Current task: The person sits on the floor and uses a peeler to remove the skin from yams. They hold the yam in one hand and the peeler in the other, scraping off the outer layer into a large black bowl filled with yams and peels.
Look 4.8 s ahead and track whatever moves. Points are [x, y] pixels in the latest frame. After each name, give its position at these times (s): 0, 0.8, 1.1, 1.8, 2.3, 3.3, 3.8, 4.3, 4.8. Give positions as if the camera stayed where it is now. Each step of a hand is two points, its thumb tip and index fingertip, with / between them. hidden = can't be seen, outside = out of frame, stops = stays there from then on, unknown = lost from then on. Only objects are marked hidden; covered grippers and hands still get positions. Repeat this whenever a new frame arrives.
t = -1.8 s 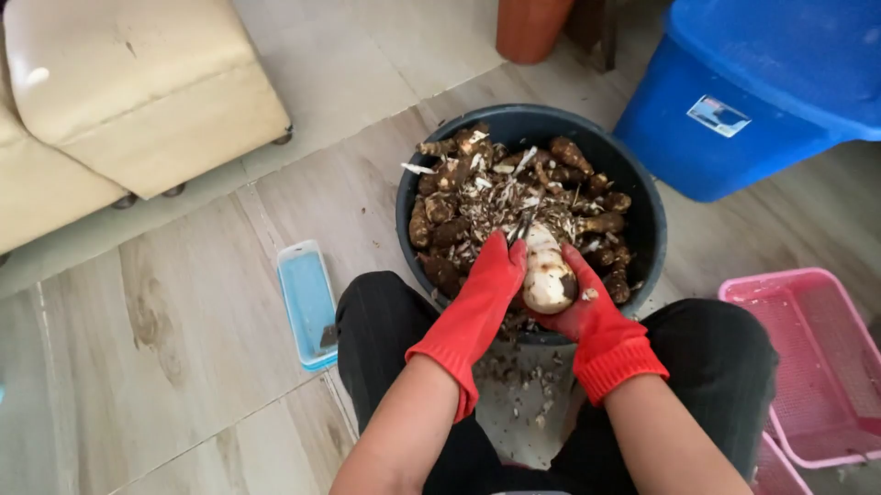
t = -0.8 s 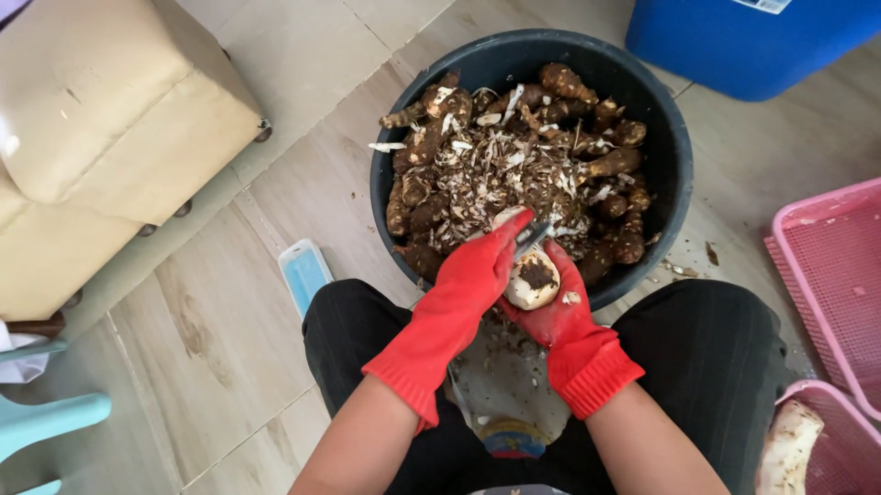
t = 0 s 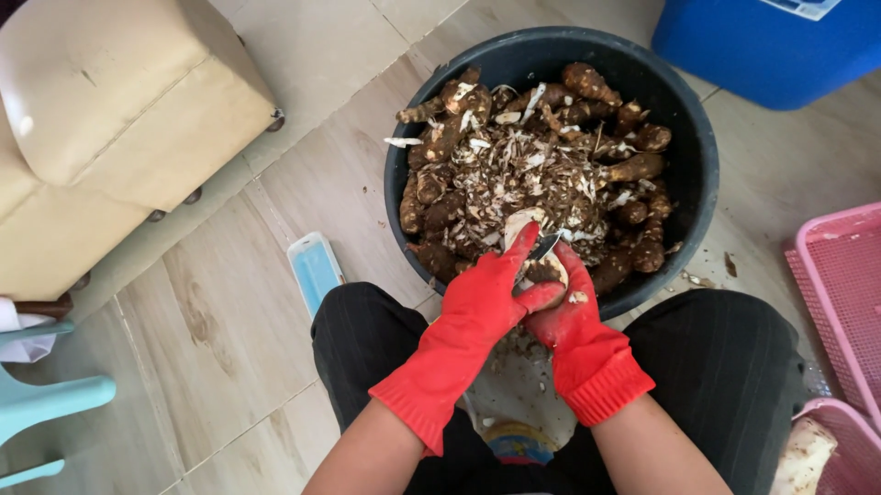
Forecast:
partly peeled yam: [537, 261] [530, 264] [525, 270] [523, 272] [518, 265] [511, 259] [509, 269] [511, 257] [510, 280]
metal peeler with yellow handle: [534, 256] [520, 256] [529, 239] [524, 251] [520, 259] [505, 241] [507, 257] [475, 216] [469, 236]
left hand: [555, 288]/[533, 225] [530, 273]/[520, 230] [518, 238]/[529, 208] [509, 249]/[526, 221] [534, 288]/[532, 225] [520, 271]/[513, 201] [515, 275]/[515, 222] [462, 214]/[467, 200] [456, 212]/[458, 214]
right hand: [552, 239]/[529, 244] [538, 238]/[514, 237] [538, 239]/[509, 244] [530, 230]/[504, 233] [523, 236]/[503, 233] [534, 231]/[504, 245] [523, 243]/[499, 253] [538, 236]/[515, 242] [515, 277]/[501, 263]

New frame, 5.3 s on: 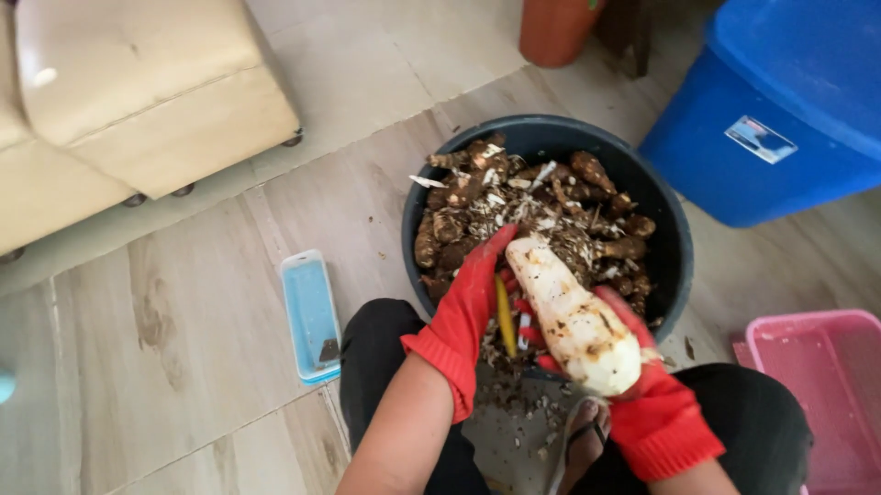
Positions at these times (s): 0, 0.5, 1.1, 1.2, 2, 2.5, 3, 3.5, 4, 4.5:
partly peeled yam: [573, 316] [534, 307] [557, 319] [562, 321] [602, 270] [549, 283] [551, 271] [548, 249] stops
metal peeler with yellow handle: [502, 300] [497, 295] [527, 281] [533, 279] [530, 249] [514, 253] [527, 231] [548, 286] [559, 275] [568, 288]
left hand: [519, 221]/[520, 241] [544, 237]/[522, 232] [532, 271]/[529, 257] [542, 288]/[534, 257] [545, 277]/[527, 264] [517, 268]/[506, 259] [522, 249]/[519, 252] [542, 281]/[522, 297] [555, 272]/[532, 291] [563, 280]/[541, 298]
right hand: [624, 294]/[580, 290] [492, 327]/[520, 284] [522, 316]/[538, 302] [528, 313]/[545, 303] [599, 259]/[601, 251] [607, 275]/[582, 282] [577, 277]/[563, 282] [549, 280]/[563, 271] [587, 265]/[566, 271] [549, 288]/[570, 280]

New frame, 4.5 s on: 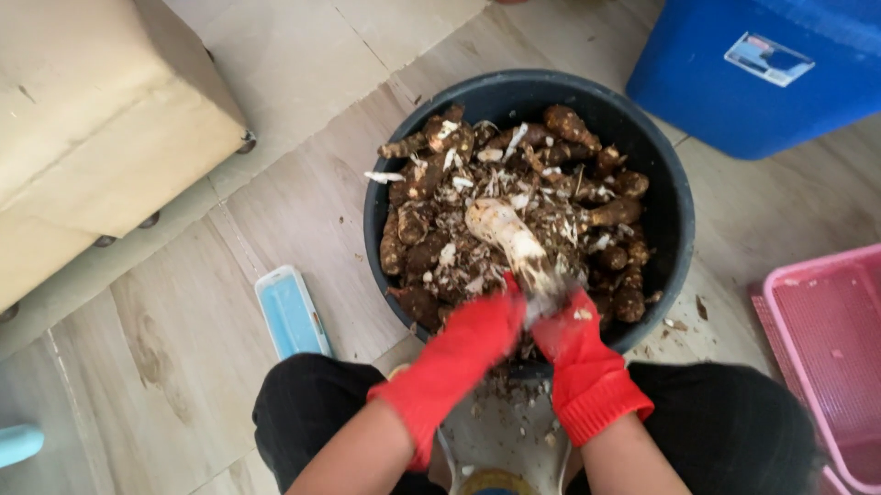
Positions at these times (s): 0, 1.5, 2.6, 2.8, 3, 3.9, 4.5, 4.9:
metal peeler with yellow handle: [537, 302] [506, 246] [543, 291] [525, 242] [544, 284] [527, 244] [503, 230] [526, 271]
left hand: [527, 298]/[509, 314] [502, 242]/[498, 264] [534, 273]/[518, 294] [530, 258]/[516, 276] [540, 270]/[524, 281] [524, 252]/[515, 269] [493, 230]/[481, 240] [518, 263]/[515, 292]
right hand: [523, 295]/[549, 277] [569, 280]/[540, 287] [553, 260]/[538, 264] [551, 270]/[539, 271] [533, 269]/[528, 269] [563, 269]/[541, 281] [528, 258]/[549, 251] [549, 258]/[540, 268]

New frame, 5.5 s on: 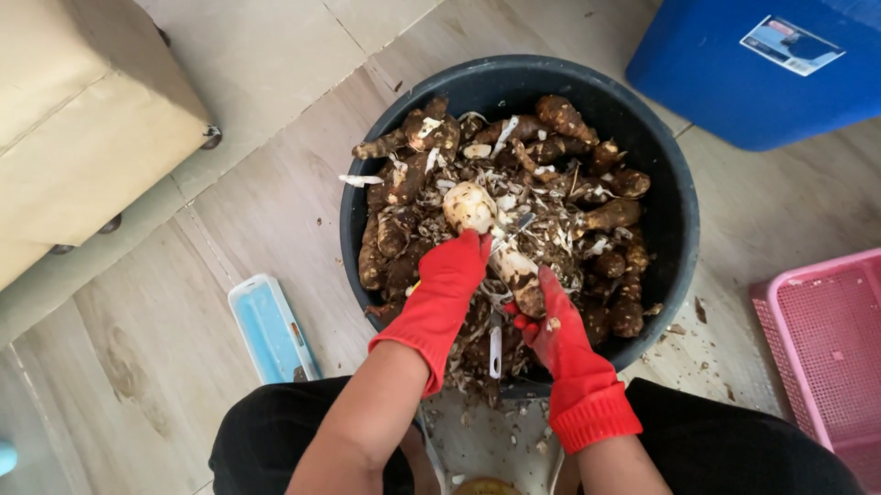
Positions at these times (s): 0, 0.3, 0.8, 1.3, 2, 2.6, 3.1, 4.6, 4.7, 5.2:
metal peeler with yellow handle: [501, 234] [502, 270] [494, 257] [502, 273] [519, 277] [513, 296] [482, 281] [502, 305] [504, 304] [511, 316]
left hand: [489, 237]/[482, 242] [500, 258]/[481, 270] [493, 263]/[477, 269] [498, 273]/[480, 273] [507, 282]/[490, 273] [502, 286]/[491, 305] [481, 296]/[470, 292] [487, 331]/[484, 301] [487, 336]/[483, 302] [489, 346]/[491, 316]
right hand: [540, 268]/[521, 292] [540, 268]/[521, 291] [547, 269]/[521, 292] [549, 269]/[519, 294] [545, 273]/[518, 296] [540, 277]/[518, 300] [539, 275]/[523, 290] [544, 271]/[531, 288] [527, 272]/[537, 272] [529, 273]/[520, 289]

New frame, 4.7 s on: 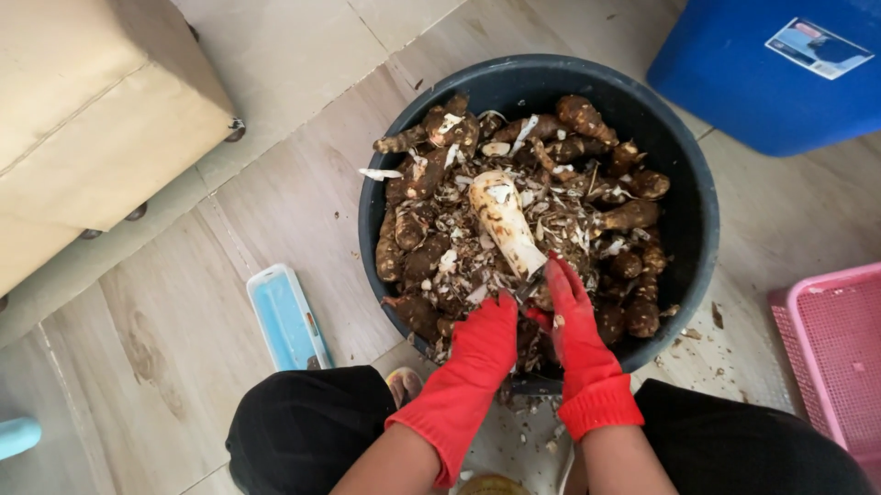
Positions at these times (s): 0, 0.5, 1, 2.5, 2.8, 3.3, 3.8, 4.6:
partly peeled yam: [512, 237] [510, 244] [505, 244] [502, 246] [503, 244] [500, 250] [500, 251] [514, 259]
metal peeler with yellow handle: [520, 296] [529, 306] [517, 277] [516, 313] [491, 260] [485, 267] [498, 267] [504, 255]
left hand: [503, 326]/[500, 293] [506, 336]/[508, 306] [505, 273]/[497, 293] [518, 308]/[509, 332] [496, 273]/[485, 289] [485, 266]/[471, 274] [497, 268]/[478, 270] [507, 246]/[487, 243]
right hand: [546, 263]/[554, 264] [547, 265]/[538, 281] [540, 281]/[522, 300] [543, 284]/[523, 299] [540, 279]/[522, 302] [537, 281]/[521, 303] [537, 289]/[520, 308] [537, 277]/[513, 286]

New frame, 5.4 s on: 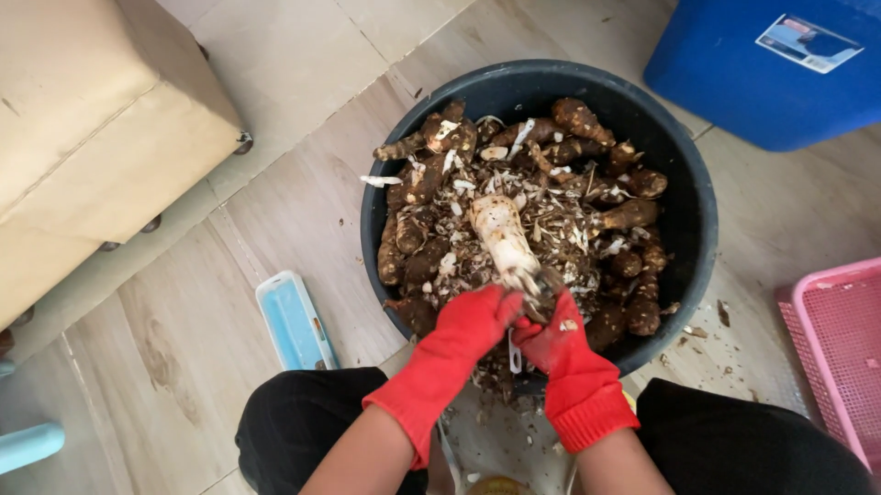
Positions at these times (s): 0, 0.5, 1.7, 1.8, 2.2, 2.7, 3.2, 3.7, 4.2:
partly peeled yam: [511, 253] [511, 253] [507, 250] [507, 255] [502, 253] [502, 248] [502, 252] [494, 262] [522, 285]
metal peeler with yellow handle: [526, 290] [506, 269] [522, 296] [504, 279] [491, 290] [507, 258] [516, 316] [509, 315] [500, 313]
left hand: [514, 293]/[497, 303] [502, 285]/[489, 287] [514, 291]/[499, 296] [510, 284]/[492, 288] [497, 304]/[482, 293] [494, 266]/[480, 270] [508, 310]/[491, 305] [459, 293]/[448, 273] [475, 315]/[478, 277]
right hand: [542, 267]/[521, 288] [547, 270]/[520, 287] [544, 283]/[527, 292] [516, 291]/[528, 285] [473, 316]/[505, 281] [510, 279]/[509, 273] [534, 253]/[511, 269] [473, 288]/[511, 258] [525, 281]/[534, 287]

